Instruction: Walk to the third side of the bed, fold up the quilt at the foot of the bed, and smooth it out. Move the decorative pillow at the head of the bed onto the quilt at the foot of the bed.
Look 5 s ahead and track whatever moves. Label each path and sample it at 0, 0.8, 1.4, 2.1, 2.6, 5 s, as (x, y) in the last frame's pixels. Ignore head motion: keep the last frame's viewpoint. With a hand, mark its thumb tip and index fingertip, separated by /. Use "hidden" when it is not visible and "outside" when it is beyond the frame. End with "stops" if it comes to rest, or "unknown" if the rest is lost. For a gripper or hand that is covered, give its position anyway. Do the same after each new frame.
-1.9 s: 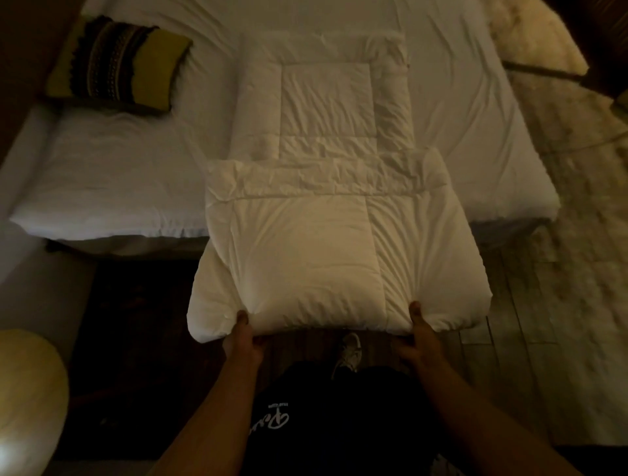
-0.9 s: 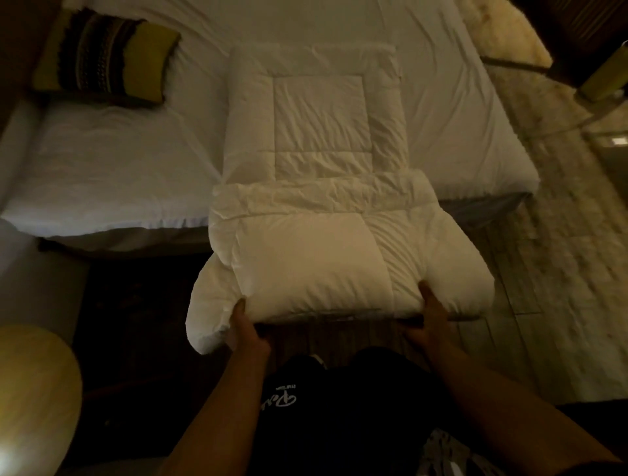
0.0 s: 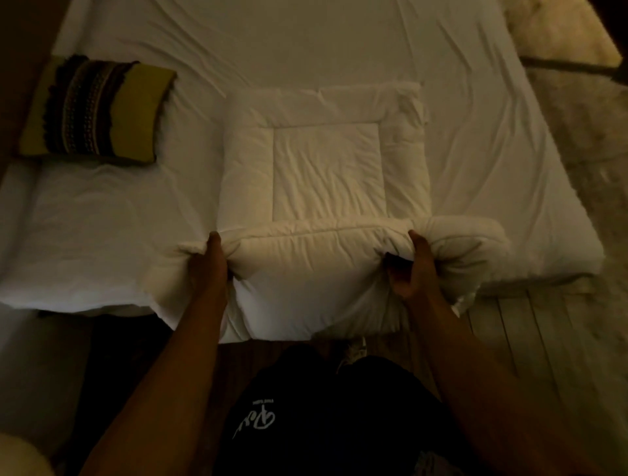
white quilt: (324, 231) (317, 184) (321, 200) (327, 216) (326, 207) (329, 162)
left hand: (213, 228)/(210, 244) (242, 53)/(238, 64) (278, 94)/(263, 84) (284, 123)/(269, 109) (282, 119)/(266, 111) (187, 392)/(194, 397)
right hand: (405, 232)/(402, 227) (382, 50)/(383, 52) (369, 83)/(378, 71) (370, 112)/(380, 95) (372, 113)/(382, 98) (264, 321)/(272, 324)

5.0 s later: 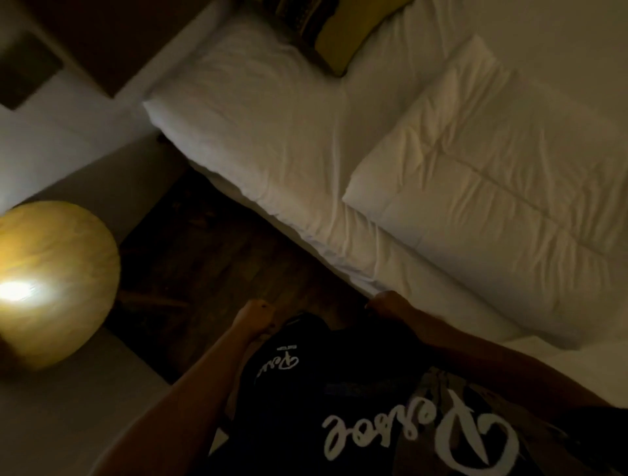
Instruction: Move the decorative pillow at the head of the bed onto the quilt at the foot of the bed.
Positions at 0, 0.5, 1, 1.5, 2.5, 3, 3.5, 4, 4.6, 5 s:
yellow pillow with dark patterned stripe: (329, 25) (329, 25) (329, 25) (329, 25) (341, 49) (337, 51) (330, 66) (308, 93) (307, 110) (328, 132)
left hand: (267, 308)/(269, 316) (237, 247)/(243, 253) (205, 197)/(207, 207) (235, 89)/(235, 98) outside outside outside outside outside/(238, 12) (283, 9)/(275, 34)
right hand: (367, 304)/(368, 309) (323, 239)/(324, 244) (293, 122)/(289, 129) (303, 147)/(295, 151) (374, 8)/(375, 38) (372, 23)/(372, 45) (379, 8)/(374, 27) (362, 40)/(358, 61) (351, 72)/(350, 96) (365, 140)/(351, 156)

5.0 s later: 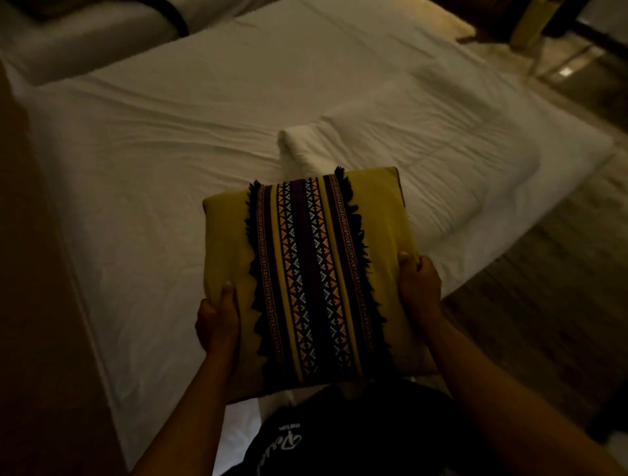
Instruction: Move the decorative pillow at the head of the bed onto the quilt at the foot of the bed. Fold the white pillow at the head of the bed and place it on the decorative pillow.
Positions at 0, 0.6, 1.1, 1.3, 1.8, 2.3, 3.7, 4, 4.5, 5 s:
white quilt: (427, 152) (427, 152) (427, 152) (427, 152) (427, 152) (427, 152) (427, 152) (427, 152) (427, 152) (407, 151)
yellow pillow with dark patterned stripe: (312, 280) (445, 259) (509, 206) (521, 176) (531, 138) (531, 111) (508, 127) stops
left hand: (228, 279)/(226, 297) (409, 225)/(389, 246) (492, 152)/(465, 173) (503, 116)/(479, 139) (517, 77)/(498, 101) (529, 80)/(512, 97) (504, 145)/(505, 149) (466, 175)/(457, 187) (420, 168)/(403, 176) (360, 169)/(329, 194)
right hand: (412, 250)/(409, 268) (596, 248)/(578, 260) outside outside outside (627, 41)/(627, 55) (529, 128)/(525, 122) (504, 141)/(501, 130) (474, 121)/(478, 107) (464, 106)/(479, 113)

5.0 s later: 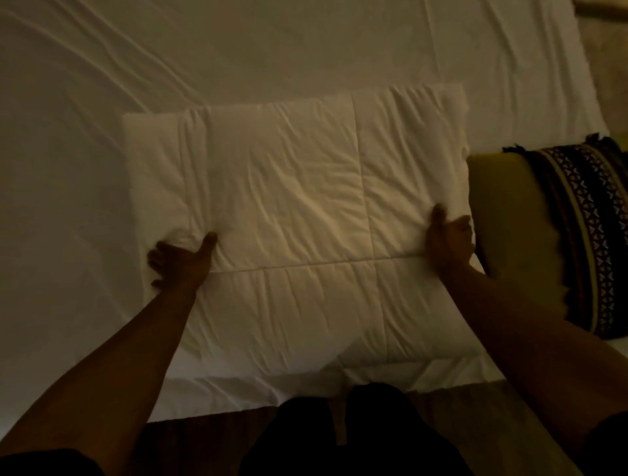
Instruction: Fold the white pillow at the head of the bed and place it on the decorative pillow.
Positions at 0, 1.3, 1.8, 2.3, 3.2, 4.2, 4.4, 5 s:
white quilt: (309, 231) hidden hidden (295, 312) (148, 425) (85, 314) (80, 293) (35, 218)

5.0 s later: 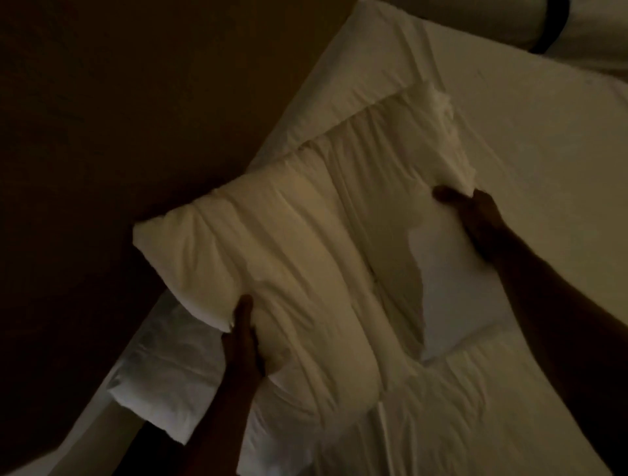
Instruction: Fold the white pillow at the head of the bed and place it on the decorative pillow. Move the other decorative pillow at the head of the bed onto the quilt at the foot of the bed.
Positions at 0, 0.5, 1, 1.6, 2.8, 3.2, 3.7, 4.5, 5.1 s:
white quilt: (329, 265) (319, 234) (325, 216) (323, 226) stops
left hand: (254, 301)/(254, 306) (277, 294)/(283, 298) (197, 268)/(179, 282) (209, 323)/(224, 338) outside outside outside outside outside
right hand: (436, 180)/(443, 182) (348, 149)/(364, 123) (312, 279)/(327, 254) (332, 400)/(337, 356) outside outside outside outside outside

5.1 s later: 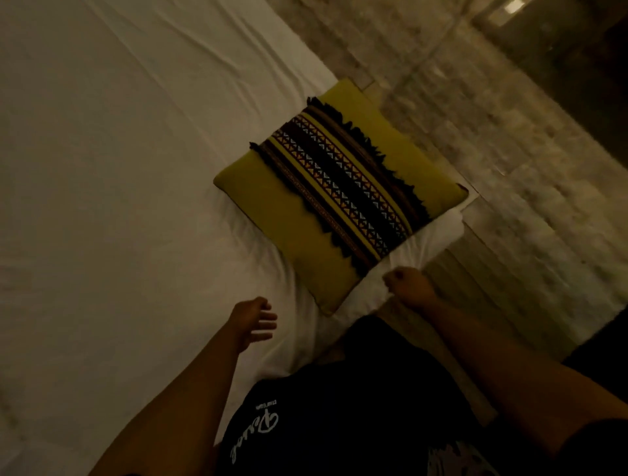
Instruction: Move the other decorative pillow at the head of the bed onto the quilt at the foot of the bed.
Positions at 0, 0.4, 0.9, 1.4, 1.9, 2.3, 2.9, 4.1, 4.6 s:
yellow pillow with dark patterned stripe: (336, 191) (336, 191) (332, 190) (328, 208) (252, 342) outside outside outside outside
left hand: (269, 301)/(272, 311) (266, 226)/(268, 242) (257, 197)/(266, 222) (242, 223)/(250, 245) (129, 428)/(167, 416) outside outside outside outside
right hand: (387, 279)/(388, 289) (392, 131)/(391, 138) (382, 121)/(388, 134) (382, 132)/(394, 141) (267, 252)/(288, 247) (145, 415)/(179, 385) outside/(46, 466) outside outside

